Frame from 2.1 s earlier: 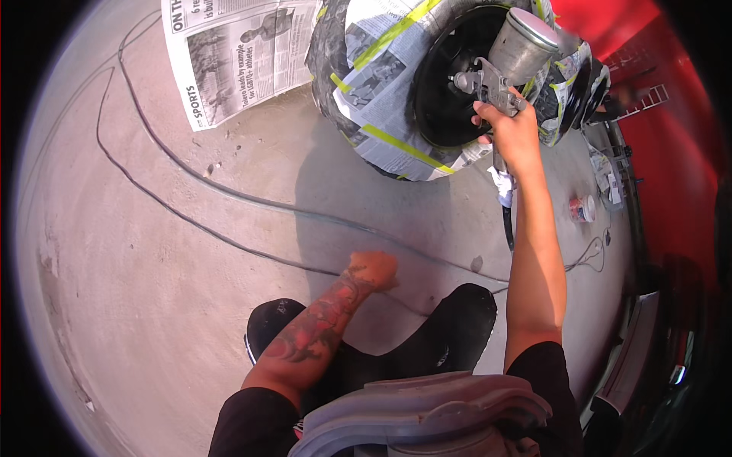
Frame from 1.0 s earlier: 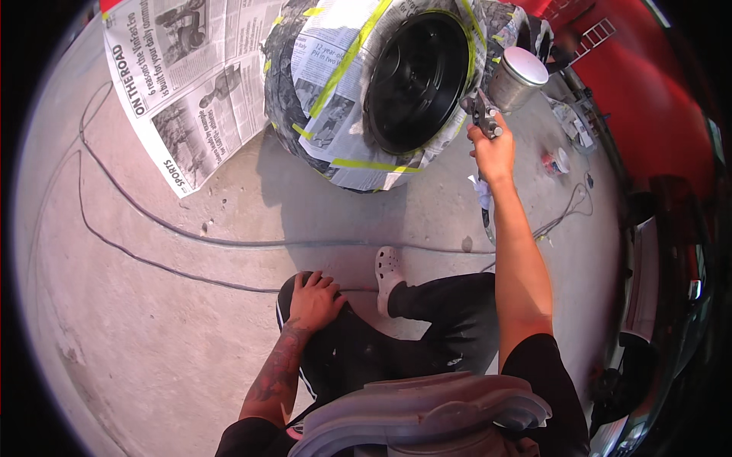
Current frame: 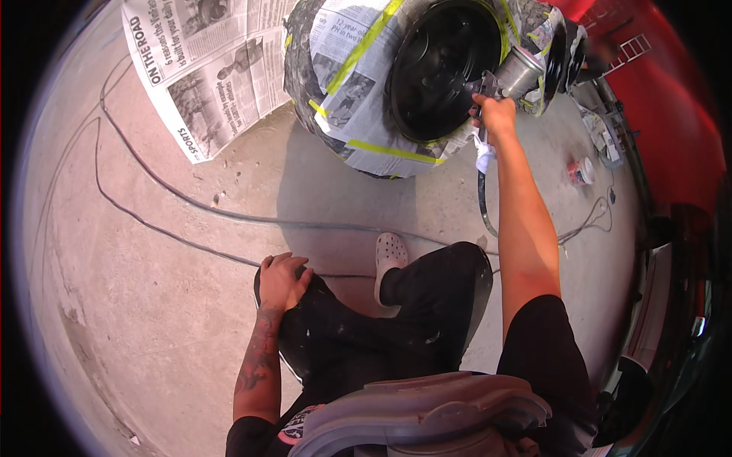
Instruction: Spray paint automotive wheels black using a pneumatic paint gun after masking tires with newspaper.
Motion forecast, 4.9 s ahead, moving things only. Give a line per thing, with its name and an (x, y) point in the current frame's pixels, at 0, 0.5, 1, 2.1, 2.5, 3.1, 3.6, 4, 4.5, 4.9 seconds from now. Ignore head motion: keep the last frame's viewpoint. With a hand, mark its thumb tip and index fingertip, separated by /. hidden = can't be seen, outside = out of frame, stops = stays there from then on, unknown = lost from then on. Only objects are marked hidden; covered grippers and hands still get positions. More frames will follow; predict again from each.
metal paint spray gun with cup: (498, 85) (505, 87) (507, 113) (523, 118) (505, 145) (510, 106) (521, 146) (538, 138) (523, 108) (559, 116)
long dark air hose: (483, 203) (481, 203) (491, 222) (514, 218) (508, 250) (533, 221) (521, 252) (493, 220) (507, 198) (494, 199)
left hand: (309, 272)/(304, 261) (313, 269)/(308, 260) (313, 268)/(308, 259) (307, 273)/(303, 264) (304, 272)/(301, 264) (304, 272)/(300, 264) (300, 274)/(295, 267) (296, 274)/(293, 266) (292, 274)/(290, 266) unknown
right hand: (474, 98)/(475, 96) (477, 101)/(489, 92) (484, 133)/(491, 125) (506, 136)/(515, 123) (493, 166)/(493, 161) (503, 123)/(501, 123) (505, 166)/(509, 160) (515, 142)/(521, 138) (500, 123)/(504, 113) (535, 113)/(539, 113)

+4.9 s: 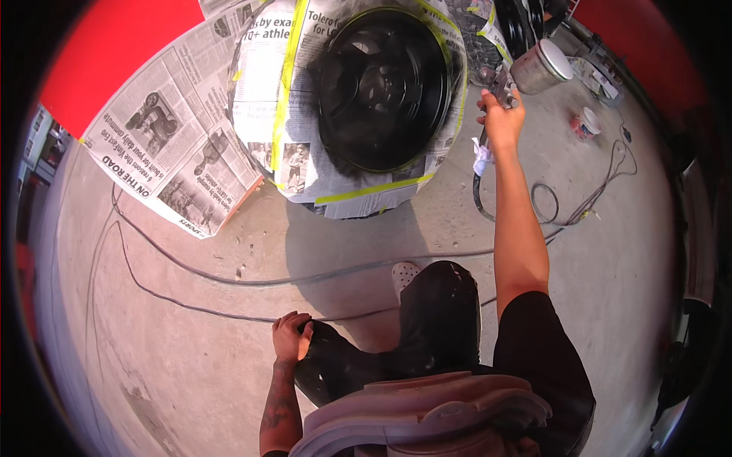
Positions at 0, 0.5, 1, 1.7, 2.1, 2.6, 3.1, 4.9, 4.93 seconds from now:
metal paint spray gun with cup: (511, 82) (485, 20) (484, 94) (498, 111) (476, 180) (504, 142) (481, 129) (680, 255) (682, 254)
long dark air hose: (477, 200) (517, 156) (500, 211) (520, 220) (510, 278) (498, 255) (493, 230) (695, 279) (696, 278)
right hand: (484, 92)/(491, 89) (464, 33)/(468, 26) (462, 121)/(468, 116) (482, 135)/(488, 128) (469, 208)/(473, 200) (482, 161)/(486, 157) (462, 146)/(473, 131) (677, 286)/(678, 253) (680, 284)/(679, 252)

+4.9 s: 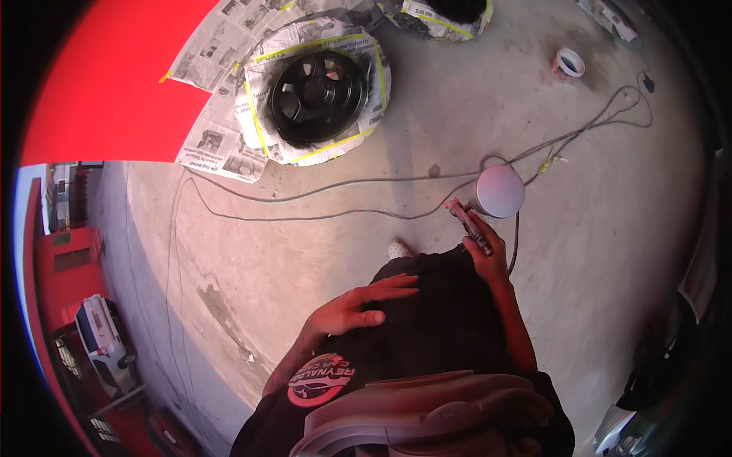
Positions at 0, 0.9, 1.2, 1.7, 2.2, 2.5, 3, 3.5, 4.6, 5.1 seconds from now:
metal paint spray gun with cup: (480, 216) (640, 190) (644, 177) (643, 128) (658, 74) (668, 60) (645, 37) (635, 23) hidden hidden
long dark air hose: (516, 249) (577, 199) (573, 190) (575, 128) (577, 65) (602, 46) (640, 90) (622, 50) (485, 39) outside
left hand: (384, 321)/(414, 287) (511, 235)/(512, 236) (524, 213)/(524, 215) (603, 179)/(598, 164) (621, 123)/(619, 131) (640, 92)/(639, 97) (625, 80)/(613, 82) (561, 23)/(561, 40) (546, 3)/(538, 9) outside
right hand: (466, 239)/(471, 213) (628, 188)/(630, 181) (630, 176)/(628, 170) (629, 132)/(624, 122) (642, 76)/(643, 71) (651, 55)/(651, 50) (639, 46)/(634, 39) (626, 26)/(626, 24) outside outside

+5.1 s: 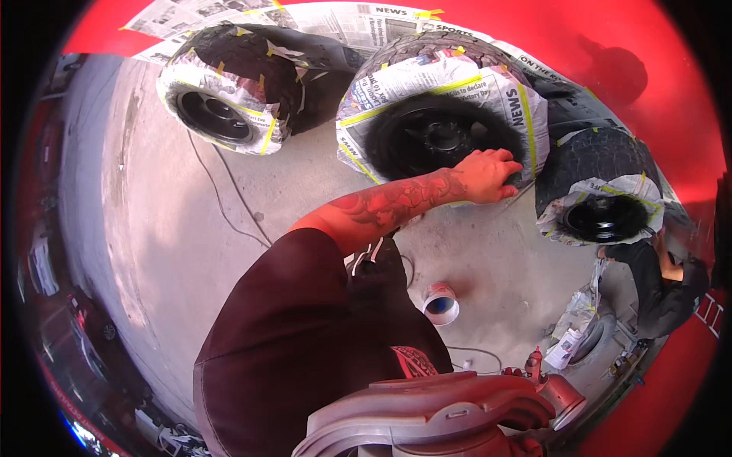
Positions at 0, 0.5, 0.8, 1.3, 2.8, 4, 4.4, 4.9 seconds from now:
metal paint spray gun with cup: (544, 383) (490, 408) (466, 411) (461, 400) (437, 410) (451, 379) (473, 348) (481, 334)
long dark air hose: (409, 268) (421, 311) (405, 323) (396, 335) (379, 360) (383, 348) (425, 335) (448, 316)
newspaper-masked wheel with black rim: (443, 123) (443, 127) (431, 132) (429, 132) (422, 174) (407, 189) (405, 193) (407, 209)
left hand: (509, 193)/(513, 168) (516, 81)/(502, 57) (495, 61)/(475, 41) (485, 56)/(494, 58) (424, 218)/(432, 194) (392, 235)/(405, 208) (393, 240)/(409, 212) (518, 128)/(529, 121)
right hand: (512, 384)/(517, 377) (465, 405)/(470, 402) (438, 409)/(444, 406) (433, 399)/(443, 396) (418, 406)/(432, 403) (429, 372)/(449, 373) (455, 344)/(473, 344) (462, 332)/(479, 328)

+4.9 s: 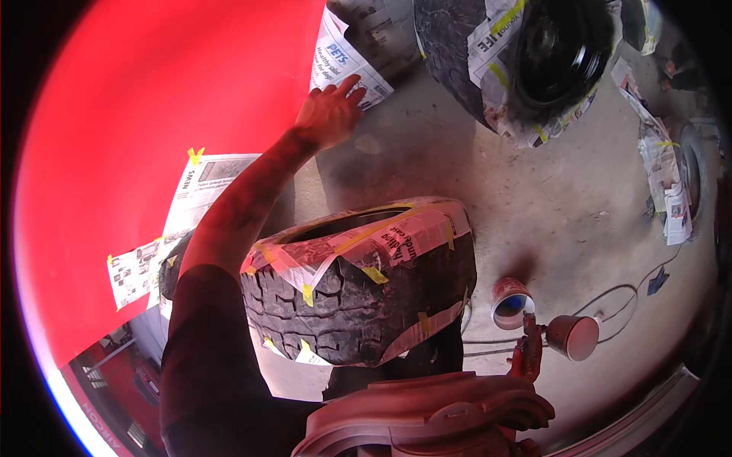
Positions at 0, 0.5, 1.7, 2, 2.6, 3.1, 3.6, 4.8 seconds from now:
metal paint spray gun with cup: (541, 340) (533, 331) (545, 280) (511, 193) (376, 119) (261, 129) (253, 113) (254, 116)
long dark air hose: (486, 348) (491, 328) (490, 333) (492, 327) (426, 212) (358, 199) hidden hidden
newspaper sheet with SPORTS heading: (345, 66) (341, 102) (282, 129) (277, 134) (267, 122) (244, 144) (231, 159) (236, 157)
left hand: (357, 116)/(359, 93) (353, 84)/(338, 68) (274, 112)/(278, 110) (262, 134)/(265, 130) (247, 134)/(235, 122) (224, 147)/(213, 144) (197, 154)/(198, 142) (208, 145)/(214, 142)
right hand: (514, 355)/(536, 334) (506, 353)/(525, 334) (520, 304)/(540, 273) (497, 226)/(504, 192) (382, 151)/(363, 120) (282, 150)/(260, 135) (258, 131)/(245, 113) (258, 128)/(245, 108)

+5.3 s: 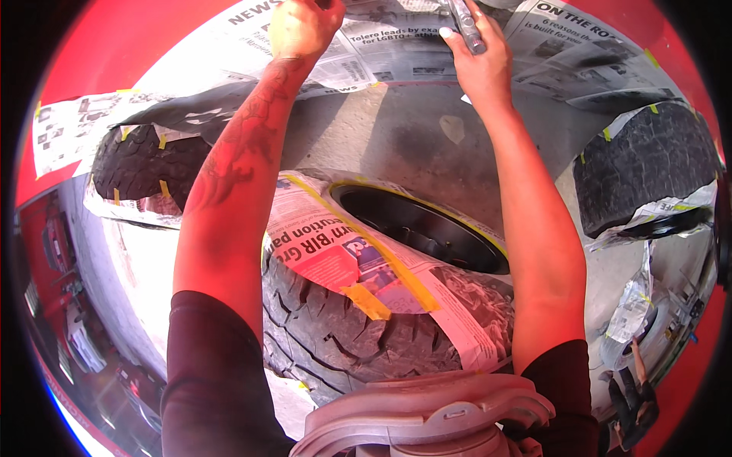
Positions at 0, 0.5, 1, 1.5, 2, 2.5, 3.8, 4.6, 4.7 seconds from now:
metal paint spray gun with cup: (467, 21) (471, 22) (479, 23) (660, 119) (666, 325) (640, 348) (569, 197) (542, 308) (538, 315)
long dark air hose: hidden hidden hidden (583, 261) (569, 353) (565, 362) (590, 297) (494, 426) (494, 428)
newspaper-masked wheel with black rim: (383, 291) (383, 291) (383, 291) (399, 291) (404, 217) (404, 193) (394, 254) (382, 242) (384, 243)
newspaper sheet with SPORTS heading: (400, 41) (410, 42) (413, 44) (486, 58) stops
left hand: outside outside (364, 216)/(364, 150) (416, 389)/(453, 338) (374, 205)/(401, 128) (363, 107)/(379, 60) (394, 351)/(346, 314) (382, 328)/(393, 268) (382, 330)/(401, 271)
right hand: (447, 33)/outside (451, 34)/outside (458, 37)/(473, 2) (627, 131)/(644, 99) (638, 321)/(668, 311) (616, 338)/(647, 331) (551, 223)/(579, 195) (517, 316)/(546, 306) (512, 323)/(541, 313)

